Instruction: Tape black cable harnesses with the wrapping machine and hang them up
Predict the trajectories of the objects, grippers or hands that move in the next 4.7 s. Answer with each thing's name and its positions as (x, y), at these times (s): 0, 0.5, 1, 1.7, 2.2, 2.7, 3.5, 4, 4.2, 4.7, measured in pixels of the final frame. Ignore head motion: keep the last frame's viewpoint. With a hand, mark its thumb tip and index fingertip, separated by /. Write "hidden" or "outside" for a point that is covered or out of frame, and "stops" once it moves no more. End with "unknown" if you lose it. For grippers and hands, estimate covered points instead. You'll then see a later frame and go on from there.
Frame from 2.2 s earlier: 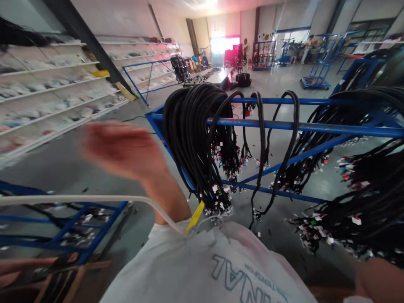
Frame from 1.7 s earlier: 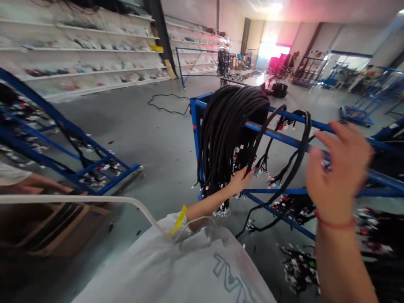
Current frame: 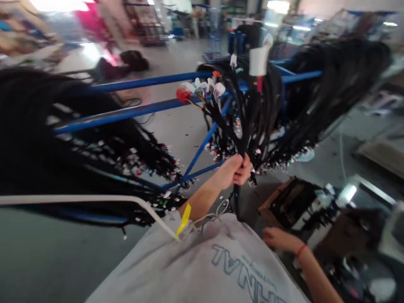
black cable harness: (243, 160) outside outside (323, 239) (340, 251) (341, 251) (350, 259) (347, 258) (344, 255) (345, 254)
left hand: (244, 160)/(245, 170) outside (385, 296)/(346, 271) (315, 214)/(301, 211) (329, 237)/(310, 230) (349, 251)/(335, 251) (360, 260)/(346, 257) (350, 251)/(340, 256) (349, 248)/(340, 254) (346, 247)/(339, 252)
right hand: (261, 239)/(267, 236) outside outside (358, 275)/(358, 273) unknown

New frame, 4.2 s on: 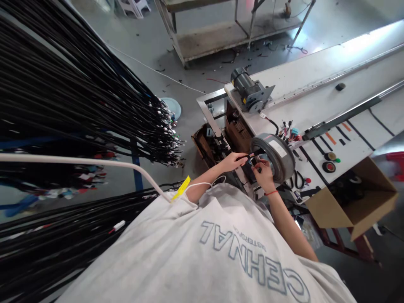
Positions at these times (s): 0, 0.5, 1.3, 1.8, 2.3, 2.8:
black cable harness: (251, 157) (251, 156) (250, 157) (247, 163) (251, 157) (248, 167)
left hand: (248, 159)/(251, 160) (247, 159)/(250, 160) (247, 159)/(249, 158) (248, 165)/(247, 168) (245, 162)/(247, 162) (248, 169)/(249, 170)
right hand: (253, 167)/(255, 169) (254, 166)/(256, 164) (255, 164)/(255, 165) (257, 155)/(256, 151) (256, 163)/(255, 165) (254, 162)/(251, 156)

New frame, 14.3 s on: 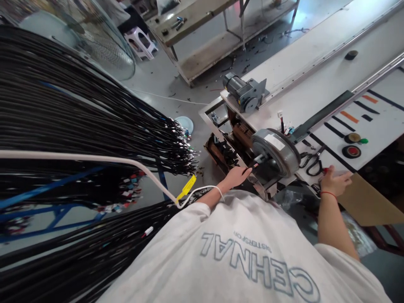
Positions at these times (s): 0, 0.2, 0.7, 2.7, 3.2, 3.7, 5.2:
black cable harness: (252, 167) (252, 168) (245, 171) (248, 166) (251, 166) (241, 174) (248, 170)
left hand: (251, 170)/(247, 178) (251, 171)/(247, 178) (242, 175)/(240, 178) (242, 174)/(241, 174) (248, 175)/(247, 175) (233, 185)/(233, 185) (248, 178)/(244, 181)

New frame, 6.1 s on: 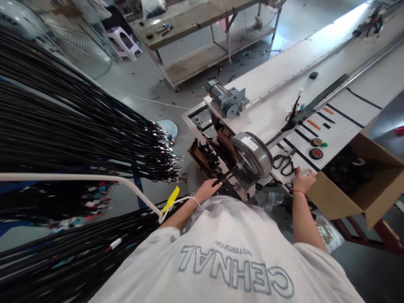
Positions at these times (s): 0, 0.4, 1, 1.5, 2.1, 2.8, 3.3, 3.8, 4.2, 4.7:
black cable harness: (224, 177) (235, 170) (224, 176) (227, 176) (227, 174) (235, 164) (242, 163) (235, 153) (234, 153) (244, 160)
black scissors: (285, 162) (285, 162) (285, 162) (285, 162) (285, 162) (285, 162) (280, 161) (272, 179) (263, 199) (284, 169)
left hand: (221, 183)/(219, 188) (232, 175)/(231, 179) (221, 186)/(218, 188) (222, 182)/(219, 187) (223, 178)/(222, 184) (230, 162)/(235, 164) (242, 164)/(236, 160) (238, 156)/(232, 149) (232, 155)/(229, 159) (245, 159)/(246, 165)
right hand: (299, 167)/(309, 170) (300, 167)/(309, 170) (299, 168)/(309, 171) (299, 168)/(308, 171) (300, 168)/(308, 171) (262, 126)/(260, 133) (275, 156)/(281, 155) unknown

